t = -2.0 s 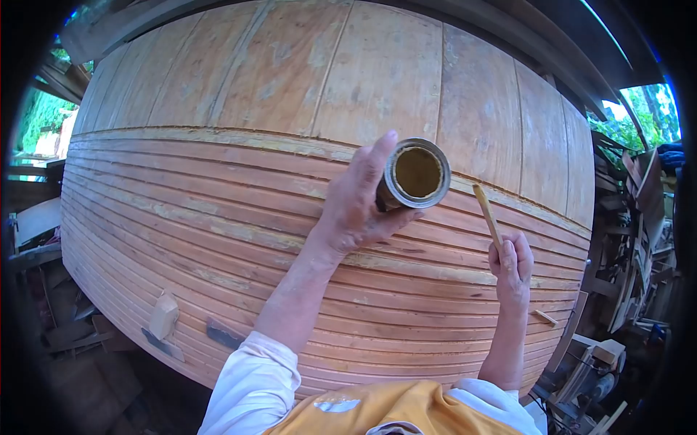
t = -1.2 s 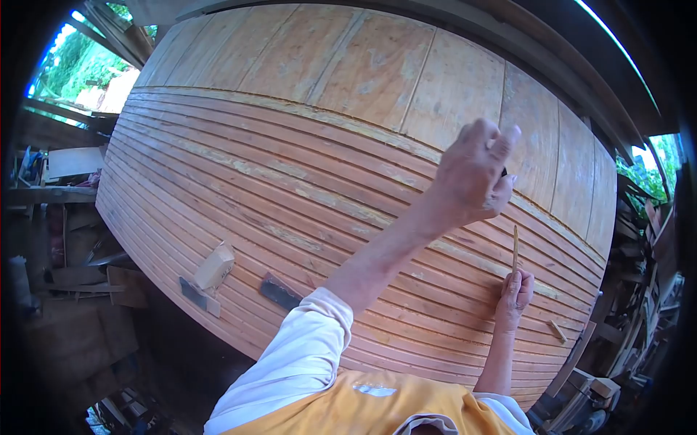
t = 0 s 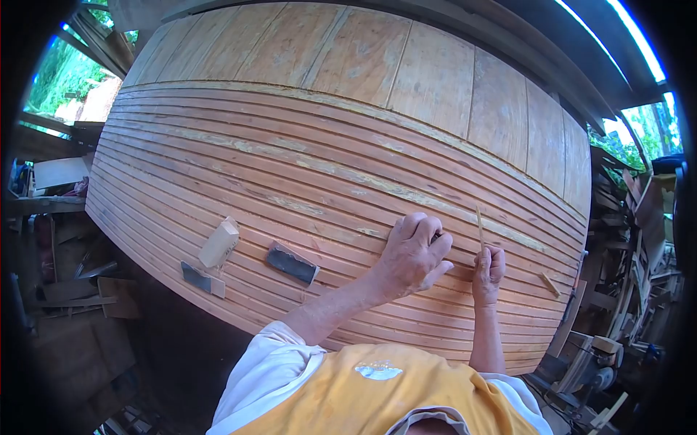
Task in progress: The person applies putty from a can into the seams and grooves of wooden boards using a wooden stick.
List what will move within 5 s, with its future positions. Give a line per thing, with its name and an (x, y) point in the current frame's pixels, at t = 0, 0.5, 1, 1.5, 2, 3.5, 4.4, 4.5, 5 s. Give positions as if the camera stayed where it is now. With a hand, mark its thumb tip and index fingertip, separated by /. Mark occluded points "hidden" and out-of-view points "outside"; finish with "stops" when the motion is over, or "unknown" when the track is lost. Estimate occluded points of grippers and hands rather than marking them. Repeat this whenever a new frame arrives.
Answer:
yellow-labelled putty can: (433, 237) (434, 250) (436, 252) (439, 253) (436, 251) (437, 250) (420, 260) stops
round metal can lid: hidden hidden hidden hidden hidden hidden (397, 247) (386, 254) (415, 265)
wide flat wooden putty spatula: (480, 232) (477, 239) (476, 241) (471, 237) (441, 132) (433, 177) (479, 244) (470, 259) hidden
left hand: (445, 266)/(448, 243) (448, 263)/(449, 240) (447, 259)/(450, 241) (447, 257)/(453, 239) (447, 257)/(450, 238) (443, 263)/(449, 241) (428, 263)/(410, 223) (420, 271)/(400, 226) (429, 267)/(430, 228)
right hand: (485, 250)/(482, 252) (480, 259)/(479, 260) (480, 259)/(477, 260) (476, 257)/(475, 256) (447, 148)/(455, 146) (441, 195)/(451, 193) (493, 267)/(492, 271) (487, 279)/(491, 281) (437, 260)/(442, 256)

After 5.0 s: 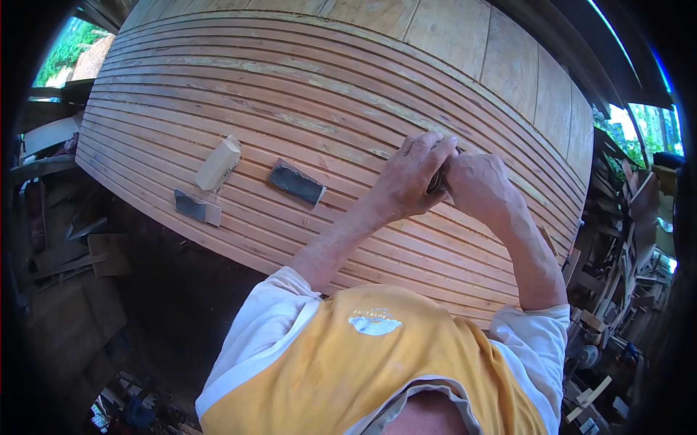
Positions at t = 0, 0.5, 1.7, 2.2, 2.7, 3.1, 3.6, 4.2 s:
yellow-labelled putty can: (442, 174) (402, 143) (394, 134) (397, 134) (400, 135) (398, 134) (404, 134) (405, 134)
round metal can lid: (435, 181) (393, 159) (387, 157) (389, 156) (392, 152) hidden hidden hidden
wide flat wooden putty spatula: hidden hidden (370, 32) (377, 31) (333, 26) (332, 24) (328, 21) (314, 21)
left hand: (446, 187)/(454, 139) (409, 164)/(397, 113) (406, 155)/(389, 126) (407, 157)/(387, 139) (409, 155)/(390, 138) (412, 157)/(391, 136) stops
right hand: (454, 181)/(458, 178) (499, 114)/(502, 121) (380, 34)/(394, 29) (393, 37)/(405, 29) (347, 28)/(360, 22) (345, 27)/(361, 21) (341, 24)/(358, 19) (321, 18)/(343, 18)

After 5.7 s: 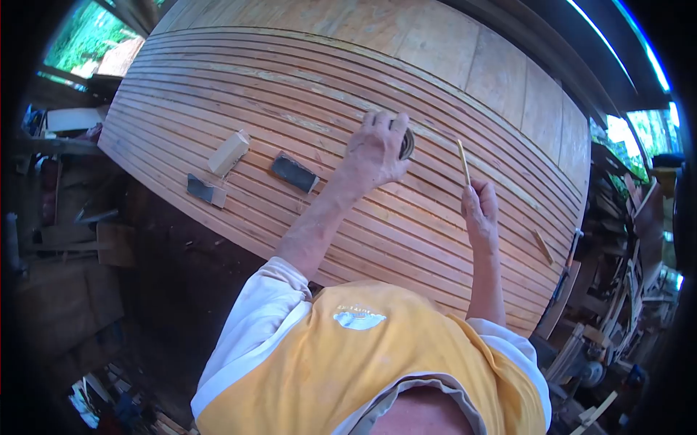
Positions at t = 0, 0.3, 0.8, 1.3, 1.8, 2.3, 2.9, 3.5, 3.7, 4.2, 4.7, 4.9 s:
yellow-labelled putty can: (402, 144) (409, 235) (406, 259) (332, 271) (183, 235) (147, 203) (111, 167) (109, 158) (103, 151) (90, 138) (89, 128) (86, 126)
round metal can lid: hidden (407, 223) (395, 251) (306, 281) (153, 244) (122, 209) (93, 172) (92, 160) (87, 155) (77, 141) (78, 130) (76, 127)
wide flat wooden putty spatula: (464, 165) (449, 182) (423, 218) (310, 238) (149, 212) (119, 185) (93, 155) (93, 145) (89, 140) (79, 127) (80, 117) (78, 116)
thin wooden stick: (543, 247) (543, 247) (543, 247) (544, 225) (300, 161) (163, 110) (188, 100) (187, 104) (163, 115) (151, 113) (136, 95) (127, 91)
left hand: (405, 161)/(404, 118) (414, 244)/(436, 204) (405, 278)/(427, 219) (325, 294)/(322, 235) (168, 250)/(150, 208) (134, 213)/(121, 178) (101, 174)/(94, 150) (98, 163)/(94, 140) (94, 157)/(90, 135) (82, 143)/(79, 124) (82, 131)/(81, 115) (79, 129)/(79, 113)
right hand: (466, 186)/(464, 188) (455, 199)/(443, 211) (534, 237)/(543, 229) (531, 240)/(533, 239) (289, 187)/(295, 188) (168, 121)/(173, 117) (179, 114)/(182, 112) (175, 114)/(178, 119) (151, 123)/(155, 127) (138, 122)/(141, 125) (124, 106)/(127, 108) (118, 100)/(119, 101)

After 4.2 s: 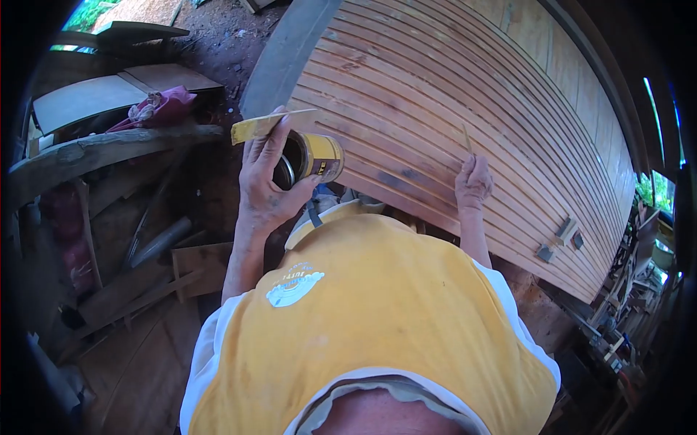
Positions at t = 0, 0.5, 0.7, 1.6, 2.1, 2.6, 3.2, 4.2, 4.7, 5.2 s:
yellow-labelled putty can: (311, 158) (256, 117) (196, 104) outside outside outside outside stops
round metal can lid: (283, 172) (239, 137) (189, 123) (227, 11) outside outside outside hidden hidden hidden
wide flat wooden putty spatula: (272, 124) (219, 83) (166, 79) outside outside outside outside outside outside outside
thin wooden stick: (467, 139) (417, 78) (338, 42) (400, 59) (410, 67) (435, 83) (420, 10) outside outside outside
left hand: (304, 178)/(288, 116) (244, 130)/(231, 76) (182, 114)/(173, 71) (222, 1)/outside outside outside outside outside outside outside
right hand: (469, 157)/(471, 163) (416, 102)/(422, 110) (350, 65)/(361, 72) (389, 81)/(396, 85) (395, 84)/(400, 90) (415, 85)/(413, 95) (401, 6)/(392, 12) outside outside outside

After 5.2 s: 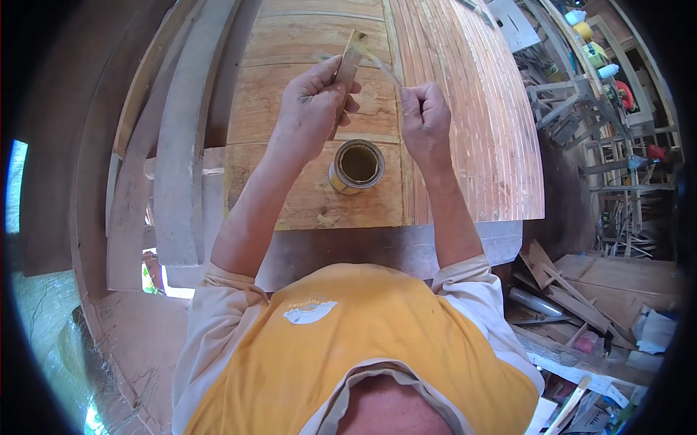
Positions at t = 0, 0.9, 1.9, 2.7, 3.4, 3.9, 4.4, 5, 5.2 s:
wide flat wooden putty spatula: (347, 67) (340, 65) (344, 78) (341, 67) (303, 49) stops
thin wooden stick: (383, 69) (403, 70) (383, 70) (372, 71) (477, 110) (476, 113) (474, 104) (471, 93) (465, 88)
left hand: (342, 86)/(356, 63) (337, 88)/(337, 68) (340, 102)/(337, 81) (323, 100)/(329, 72) (304, 61)/(299, 49) stops
right hand: (405, 87)/(411, 97) (411, 85)/(420, 96) (398, 85)/(411, 92) (385, 87)/(398, 94) (480, 122)/(483, 127) (478, 125)/(485, 131) (476, 117)/(482, 119) (476, 101)/(477, 106) (469, 99)/(474, 103)

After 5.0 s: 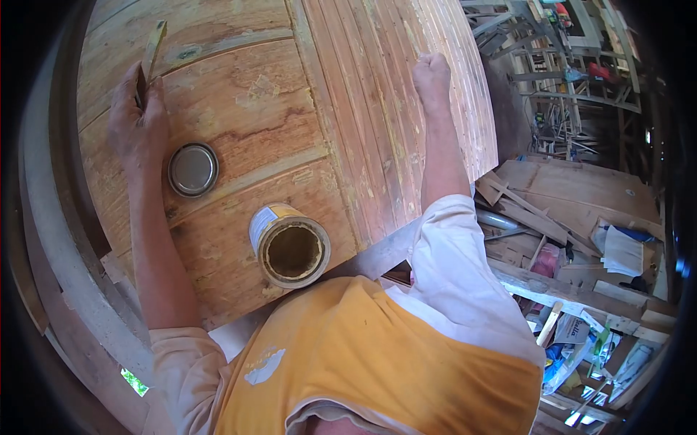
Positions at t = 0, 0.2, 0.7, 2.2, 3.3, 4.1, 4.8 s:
yellow-labelled putty can: (290, 246) (290, 246) (290, 246) (337, 218) (293, 161) stops
wide flat wooden putty spatula: (150, 60) (150, 60) (151, 59) (163, 84) stops
thin wooden stick: (413, 43) (403, 36) (404, 37) (362, 221) (413, 76) (413, 70) (411, 58)
left hand: (154, 80)/(139, 65) (154, 80)/(140, 65) (154, 80)/(140, 65) (335, 236)/(339, 192) (305, 185)/(272, 129) stops
right hand: (422, 56)/(422, 60) (410, 51)/(415, 54) (411, 52)/(421, 59) (386, 221)/(393, 216) (421, 89)/(423, 104) (422, 86)/(420, 101) (420, 70)/(421, 84)

